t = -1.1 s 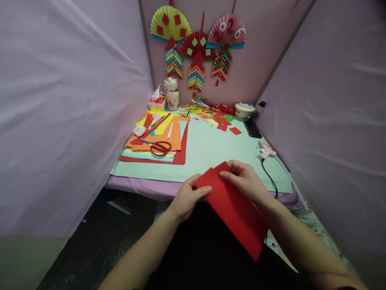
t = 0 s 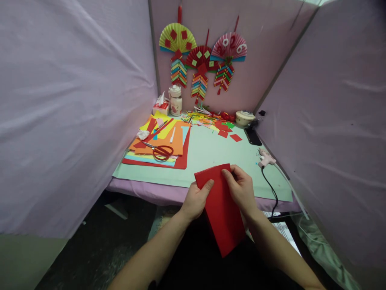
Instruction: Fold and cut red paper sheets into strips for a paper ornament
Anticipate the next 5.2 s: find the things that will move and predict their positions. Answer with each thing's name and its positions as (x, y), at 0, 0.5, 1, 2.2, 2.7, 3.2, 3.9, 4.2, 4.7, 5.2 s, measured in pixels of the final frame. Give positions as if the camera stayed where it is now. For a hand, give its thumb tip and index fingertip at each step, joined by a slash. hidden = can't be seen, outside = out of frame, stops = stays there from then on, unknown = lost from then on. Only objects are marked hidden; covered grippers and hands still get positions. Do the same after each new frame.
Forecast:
folded red paper sheets: (221, 208) (218, 202) (220, 207) (227, 200) (227, 193) (231, 197) (231, 198) (234, 194) (232, 191) (223, 172)
left hand: (213, 179)/(218, 175) (213, 175)/(218, 178) (224, 182)/(221, 191) (231, 194)/(233, 194) (231, 192)/(230, 190) (222, 204)/(231, 208) (227, 211)/(231, 210) (226, 216)/(229, 214) (221, 213)/(224, 211) (209, 183)/(209, 181)
right hand: (225, 170)/(225, 177) (223, 169)/(225, 159) (212, 177)/(213, 181) (227, 152)/(229, 155) (227, 152)/(230, 154) (234, 149)/(236, 151) (235, 150)/(236, 151) (237, 147)/(240, 149) (237, 148)/(239, 149) (238, 144)/(239, 146)

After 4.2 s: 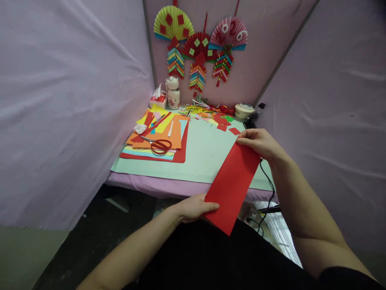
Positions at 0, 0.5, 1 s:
folded red paper sheets: (232, 185) (230, 182) (221, 164)
left hand: (223, 207)/(227, 204) (219, 204)/(221, 202) (207, 175)/(207, 173)

